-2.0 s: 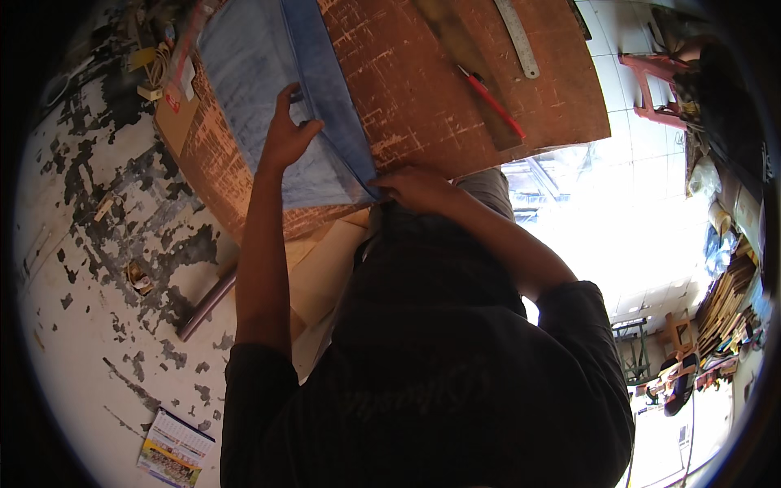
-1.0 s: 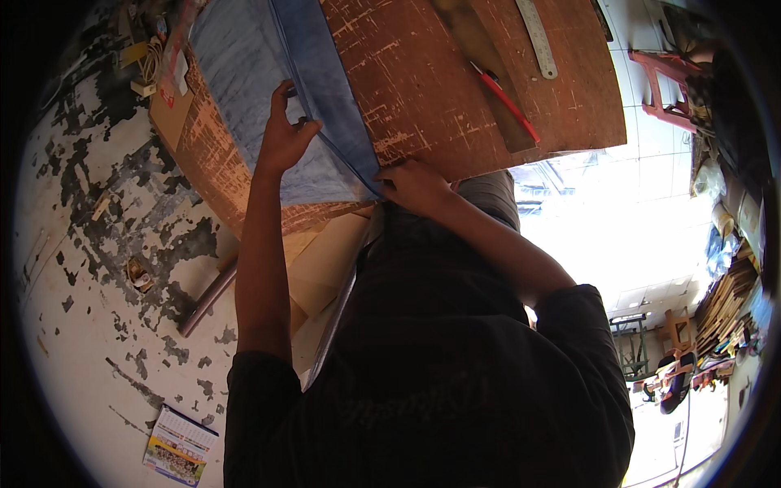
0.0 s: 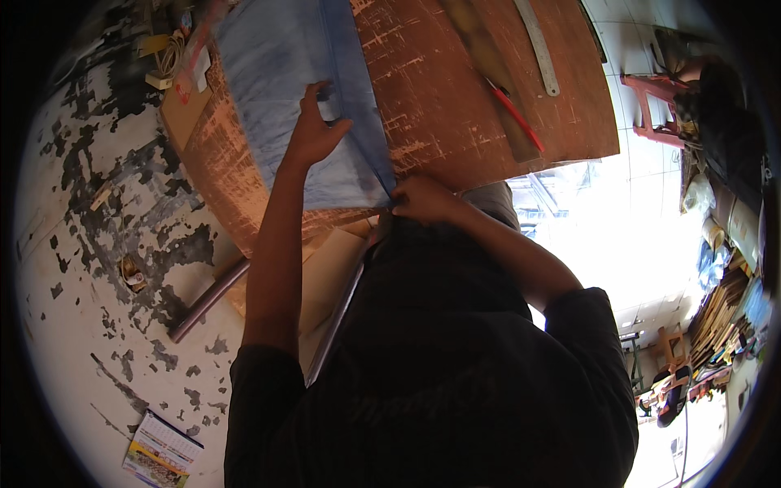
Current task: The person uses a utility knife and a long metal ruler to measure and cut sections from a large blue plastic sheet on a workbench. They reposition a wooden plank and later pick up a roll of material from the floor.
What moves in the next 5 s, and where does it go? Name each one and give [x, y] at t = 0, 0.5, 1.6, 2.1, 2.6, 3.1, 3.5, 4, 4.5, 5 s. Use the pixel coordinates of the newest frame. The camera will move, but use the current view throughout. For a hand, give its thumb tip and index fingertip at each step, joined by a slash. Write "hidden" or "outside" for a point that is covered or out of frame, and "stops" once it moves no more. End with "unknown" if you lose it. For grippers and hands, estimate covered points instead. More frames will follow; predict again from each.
large blue plastic sheet: [305, 98] [295, 89] [117, 313] [84, 297] [48, 273] [184, 130] [297, 99] [322, 94] [290, 119] [316, 100]
red utility knife: [516, 116] [516, 116] [516, 116] [516, 116] [516, 116] [516, 116] [516, 116] [520, 121] [523, 126] [531, 123]
left hand: [349, 119]/[324, 81] [362, 116]/[330, 81] [302, 226]/[307, 201] [256, 120]/[307, 63] [191, 243]/[185, 226] [200, 219]/[201, 207] [259, 197]/[263, 187] [277, 202]/[288, 201] [262, 148]/[252, 141] [316, 82]/[283, 71]
right hand: [393, 213]/[397, 204] [359, 96]/[374, 86] [102, 293]/[119, 267] unknown

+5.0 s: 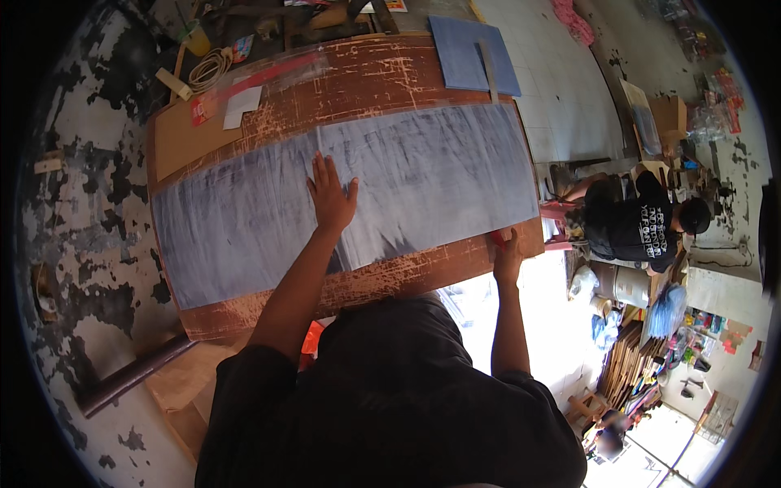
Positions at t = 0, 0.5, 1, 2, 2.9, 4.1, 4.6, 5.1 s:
red utility knife: [498, 238] [535, 244] [505, 230] [523, 231] [627, 281] [401, 180] [501, 174] [531, 149]
wooden plank: [491, 249] [491, 249] [491, 249] [542, 247] [585, 275] [312, 224] stops
left hand: [356, 179]/[329, 156] [356, 179]/[331, 157] [347, 182]/[324, 159] [338, 235]/[313, 221] [345, 244]/[320, 229] [300, 269]/[268, 268] [344, 192]/[315, 173] [338, 161]/[310, 142]
right hand: [499, 246]/[507, 234] [512, 253]/[526, 251] [486, 246]/[504, 244] [514, 252]/[530, 244] [609, 297]/[619, 293] [392, 199]/[404, 195] [489, 185]/[503, 186] [519, 153]/[530, 158]

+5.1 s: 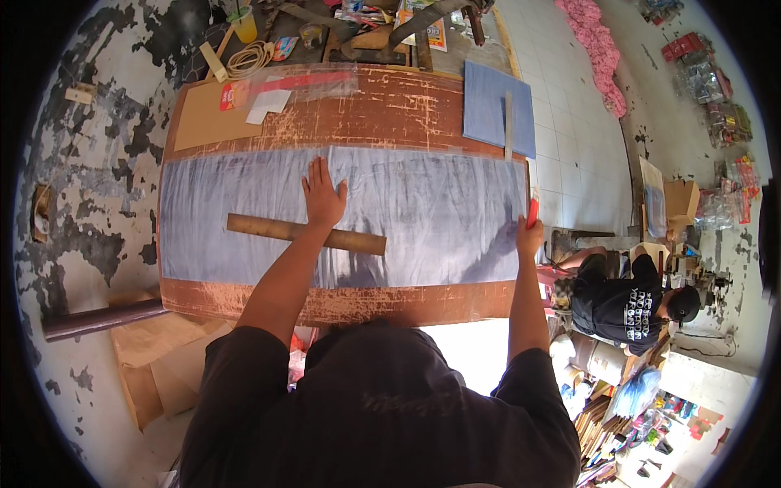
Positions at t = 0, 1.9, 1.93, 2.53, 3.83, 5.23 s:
red utility knife: [532, 212] [464, 149] [461, 147] [421, 232] [429, 236] [427, 242]
long metal ruler: [509, 128] [462, 203] [460, 202] [452, 206] [459, 197] [459, 197]
left hand: [342, 182]/[321, 158] [314, 261]/[292, 247] [317, 267]/[297, 252] [328, 253]/[286, 240] [303, 229]/[271, 243] unknown
right hand: [519, 214]/[529, 221] [453, 169]/[459, 159] [450, 168]/[456, 157] [423, 237]/[434, 230] [432, 241]/[439, 237] [434, 246]/[439, 242]

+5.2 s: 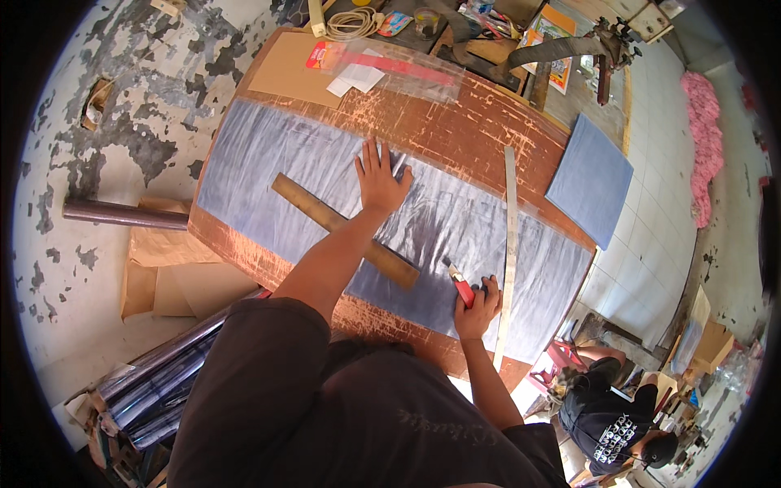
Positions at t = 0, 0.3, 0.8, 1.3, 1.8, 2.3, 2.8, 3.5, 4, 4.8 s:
red utility knife: [461, 287] [463, 280] [471, 276] [471, 273] [473, 271] [476, 273] [467, 271] [470, 273] [478, 276] [481, 277]
red plastic stool: [305, 407] [305, 407] [305, 407] [305, 407] [295, 398] [301, 395] [307, 408] [287, 387] hidden hidden
right hand: [466, 294]/[472, 293] [466, 290]/[475, 287] [470, 287]/[480, 285] [468, 283]/[480, 281] [470, 281]/[481, 279] [473, 281]/[485, 279] [465, 280]/[477, 277] [468, 283]/[478, 280] [474, 281]/[484, 280] [475, 284]/[488, 282]

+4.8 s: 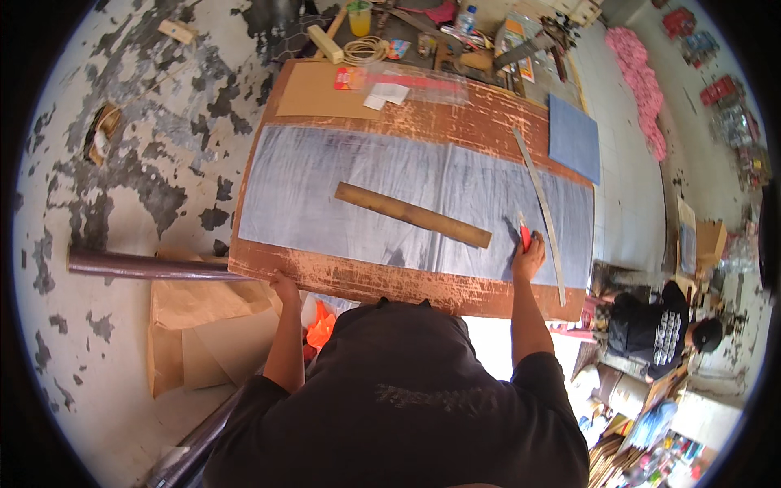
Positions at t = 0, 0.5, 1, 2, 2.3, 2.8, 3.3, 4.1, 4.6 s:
red utility knife: [525, 234] [513, 241] [501, 270] [499, 267] [499, 267] [499, 267] [500, 267] [510, 233] [488, 225]
wooden plank: [414, 215] [414, 215] [414, 215] [414, 215] [414, 215] [414, 215] [414, 215] [415, 215] [391, 215]
left hand: [275, 266]/[273, 273] [333, 230]/[307, 209] [360, 232]/[342, 204] stops
right hand: [522, 242]/[532, 236] [511, 249]/[519, 247] [498, 277]/[506, 276] [496, 278]/[507, 272] [496, 279]/[508, 272] [497, 278]/[507, 274] [498, 277]/[507, 273] [493, 234]/[498, 237] [471, 232]/[478, 232]

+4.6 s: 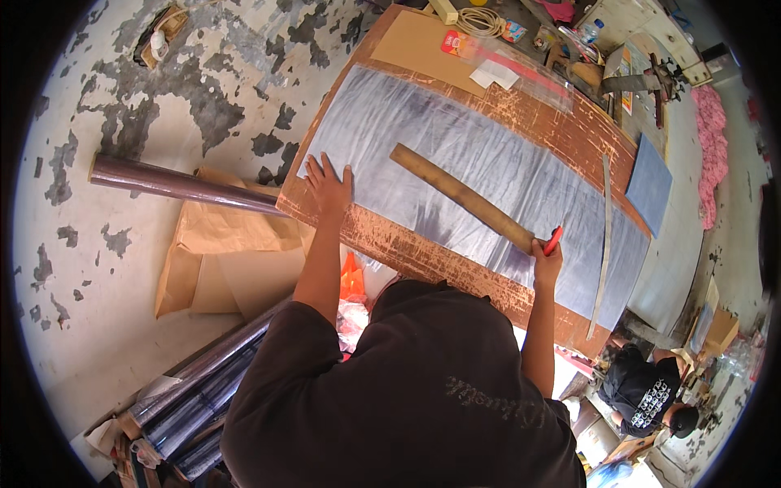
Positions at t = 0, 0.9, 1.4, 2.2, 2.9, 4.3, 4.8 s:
red utility knife: [553, 239] [594, 278] [599, 287] [463, 232] [492, 256] [500, 243] [507, 246]
wooden plank: [465, 198] [558, 216] stops
long metal ruler: [607, 246] [603, 244] [605, 237] [409, 215] [403, 212] [404, 219] [405, 220]
left hand: [349, 168]/[322, 153] [367, 191]/[342, 171] unknown
right hand: [536, 240]/[541, 242] [582, 282]/[589, 287] [592, 294]/[596, 294] [464, 241]/[472, 236] [497, 261]/[497, 252] [481, 258]/[508, 254] [480, 259]/[508, 260]

